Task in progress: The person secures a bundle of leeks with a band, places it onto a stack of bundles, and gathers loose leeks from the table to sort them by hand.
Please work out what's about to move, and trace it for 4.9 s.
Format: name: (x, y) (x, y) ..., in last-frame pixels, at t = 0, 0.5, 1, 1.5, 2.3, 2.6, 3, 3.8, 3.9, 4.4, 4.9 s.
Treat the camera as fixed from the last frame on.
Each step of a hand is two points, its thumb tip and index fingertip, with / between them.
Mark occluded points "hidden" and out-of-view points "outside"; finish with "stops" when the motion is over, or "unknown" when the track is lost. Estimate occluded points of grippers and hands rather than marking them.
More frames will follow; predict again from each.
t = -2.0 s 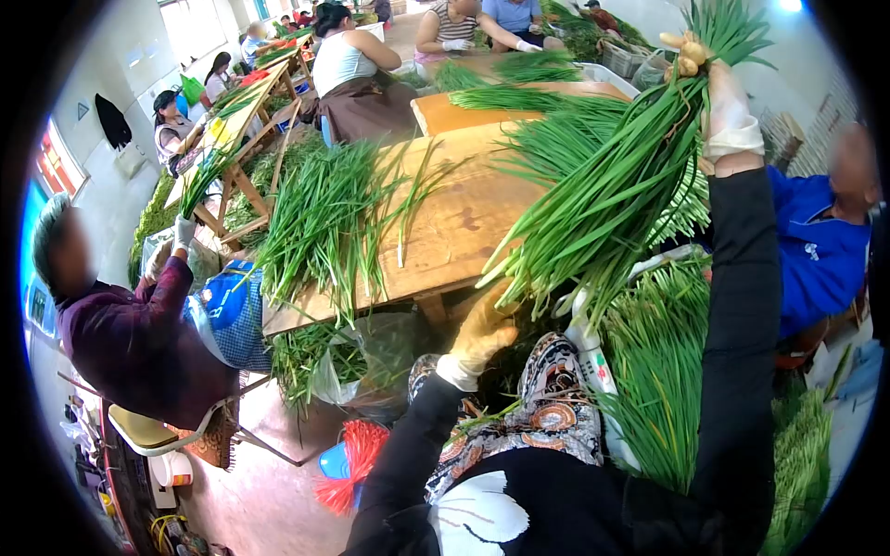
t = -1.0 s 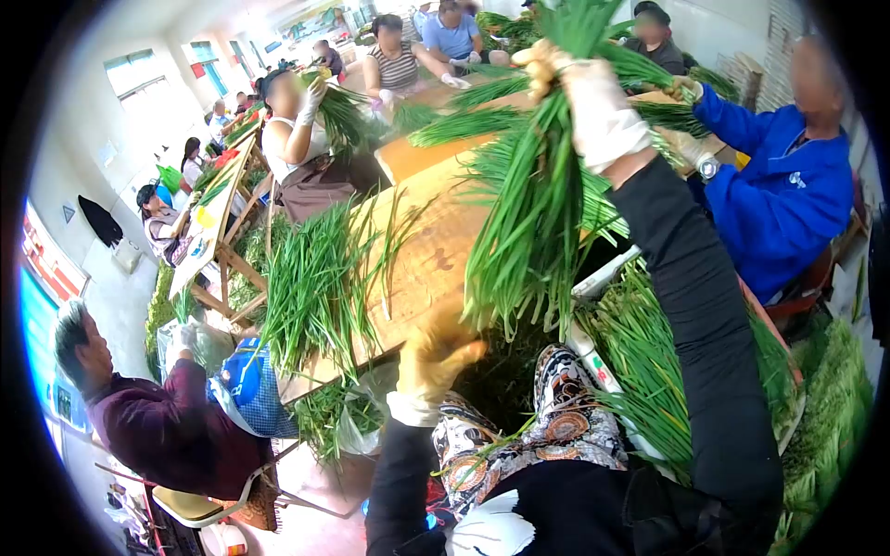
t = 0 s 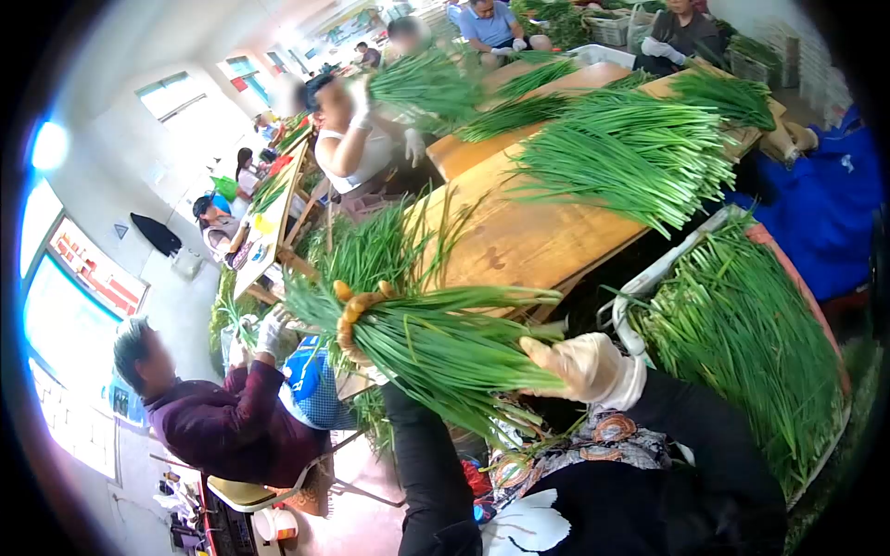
large bunch of green leeks: (424, 338) (410, 344) (399, 363) (421, 356) (425, 364) (414, 370) (425, 369) (420, 374) (418, 373) (413, 379) (376, 374)
left hand: (338, 328)/(332, 298) (364, 335)/(359, 305) (329, 353)/(324, 342) (342, 346)/(342, 339) (349, 344)/(353, 331) (329, 352)/(332, 337) (346, 346)/(348, 324) (368, 348)/(374, 332) (367, 347)/(372, 327) (355, 352)/(366, 339) (288, 368)/(293, 353)
right hand: (528, 378)/(521, 333) (498, 342)/(480, 322) (605, 270)/(596, 286) (510, 373)/(499, 344) (572, 367)/(550, 374) (599, 385)/(585, 398) (503, 353)/(493, 353) (537, 268)/(523, 283) (536, 288)/(517, 281) (527, 338)/(534, 344) (461, 325)/(453, 311)

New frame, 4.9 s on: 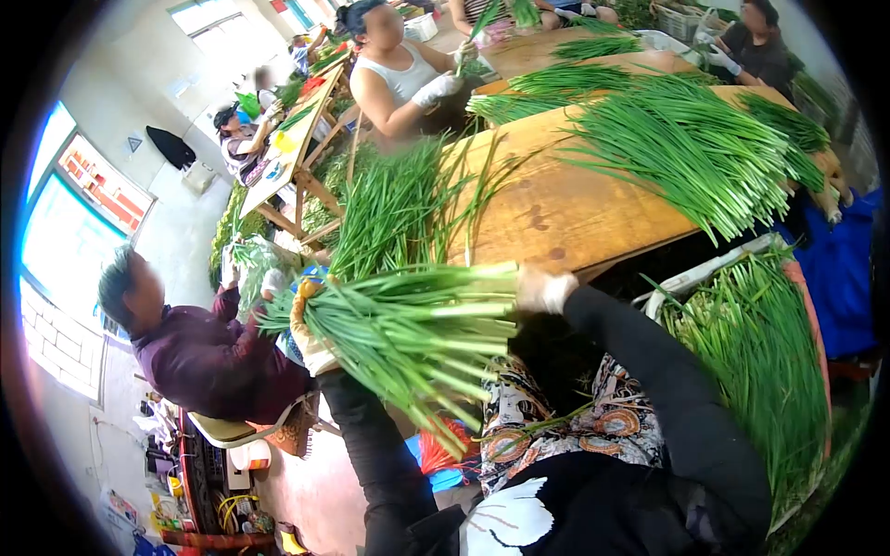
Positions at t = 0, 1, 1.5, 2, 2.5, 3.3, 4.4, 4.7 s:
large bunch of green leeks: (392, 322) (455, 260) (424, 258) (411, 230) (437, 210) (544, 177) (551, 192) (551, 192)
single thin leek leaf: hidden (477, 310) (626, 266) hidden hidden hidden hidden hidden
left hand: (293, 304)/(302, 287) (403, 217)/(409, 215) (369, 221)/(379, 224) (342, 199)/(350, 199) (353, 202)/(357, 201) (476, 112)/(482, 116) (524, 308)/(528, 299) (520, 301)/(535, 294)
right hand: (494, 283)/(487, 265) (529, 325)/(551, 301) (706, 294)/(708, 309) (589, 381)/(572, 336) (551, 302)/(549, 268) (604, 261)/(610, 183) (560, 311)/(583, 314) (547, 316)/(541, 334)

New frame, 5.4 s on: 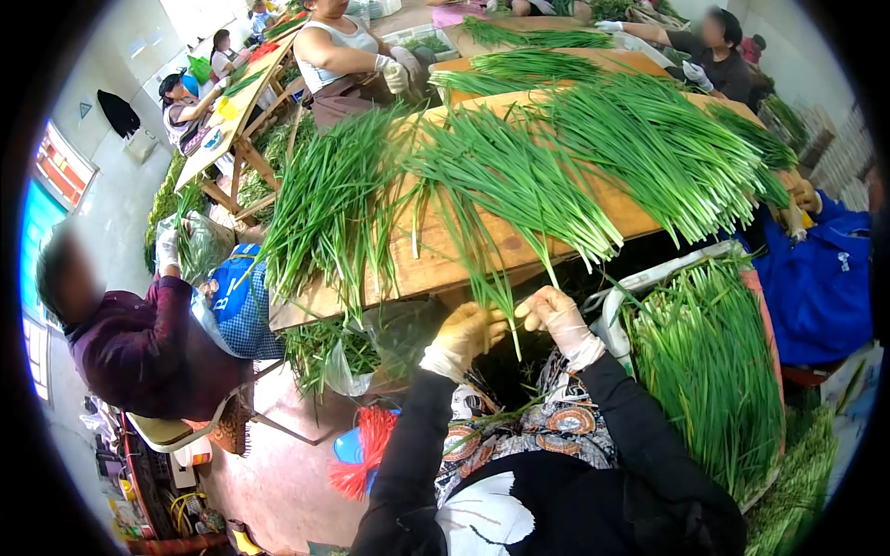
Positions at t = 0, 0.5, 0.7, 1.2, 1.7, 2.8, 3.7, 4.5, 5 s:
small handful of green leeks: (484, 271) (484, 268) (483, 258) (491, 260) (465, 249) (484, 242) (478, 248) (480, 242) (398, 186)
left hand: (489, 308)/(491, 309) (510, 309)/(515, 308) (516, 289)/(524, 289) (512, 296)/(527, 301) (504, 290)/(517, 293) (503, 288)/(509, 291) (517, 311)/(528, 293) (524, 288)/(524, 281) (447, 222)/(451, 215)
right hand: (527, 304)/(524, 313) (566, 337)/(580, 324) (550, 273)/(543, 281) (521, 332)/(535, 330) (540, 315)/(542, 321) (532, 320)/(529, 319) (556, 293)/(553, 295) (530, 312)/(536, 317) (526, 296)/(527, 274)

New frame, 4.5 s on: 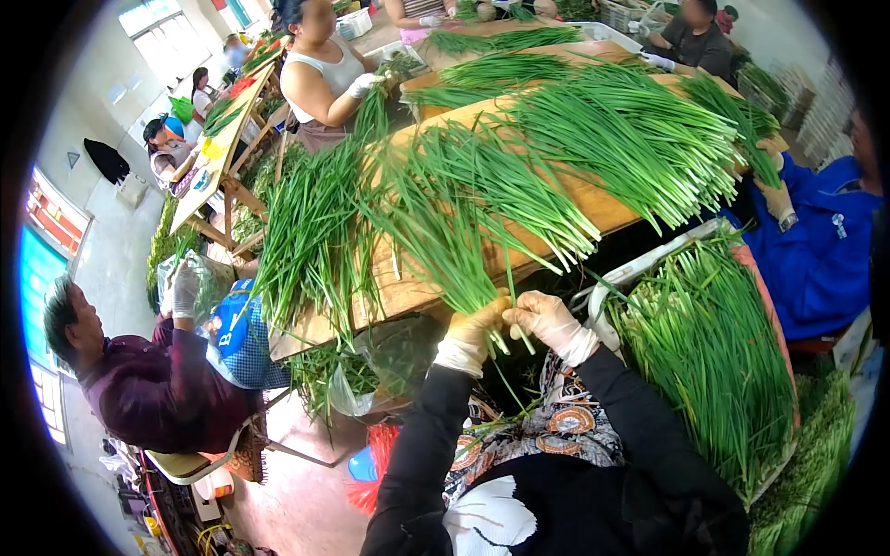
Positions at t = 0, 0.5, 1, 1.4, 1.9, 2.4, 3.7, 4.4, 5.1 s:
small handful of green leeks: (452, 257) (360, 217) (432, 238) (441, 251) (449, 256) (398, 233) (442, 256) (439, 257) (441, 237)
left hand: (499, 297)/(501, 289) (407, 245)/(415, 237) (467, 271)/(484, 268) (487, 296)/(493, 291) (489, 299)/(503, 296) (460, 274)/(468, 271) (478, 302)/(483, 300) (487, 296)/(486, 284) (493, 278)/(490, 274)
right hand: (507, 320)/(515, 323) (502, 304)/(502, 282) (529, 279)/(546, 264) (507, 342)/(522, 343) (501, 314)/(509, 318) (531, 389)/(540, 381) (565, 286)/(564, 282) (526, 301)/(517, 309) (513, 317)/(528, 308)

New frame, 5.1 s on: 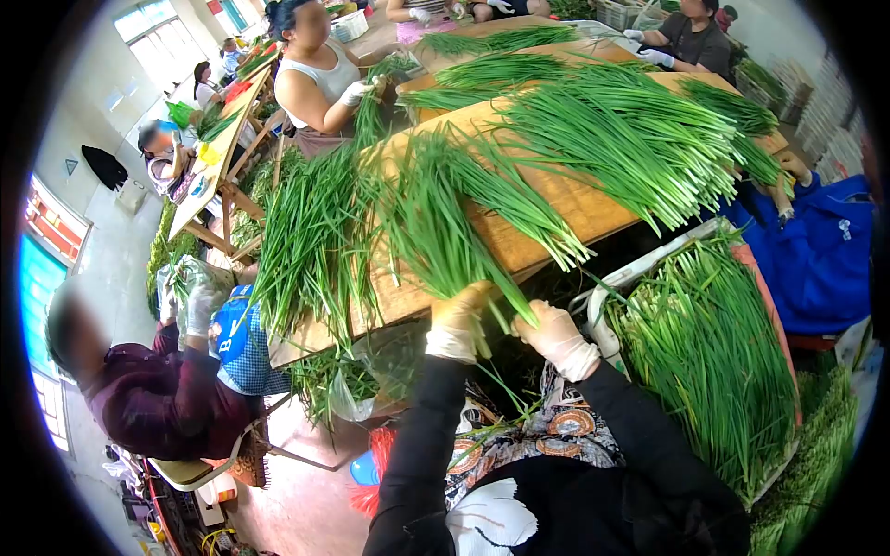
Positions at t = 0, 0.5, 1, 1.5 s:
small handful of green leeks: (438, 243) (447, 252) (442, 256) (450, 258)
left hand: (491, 284)/(488, 280) (498, 298)/(499, 291) (468, 299)/(486, 289) (480, 305)/(483, 301)
right hand: (512, 322)/(527, 313) (503, 335)/(502, 339) (531, 323)/(516, 332) (492, 332)/(509, 337)

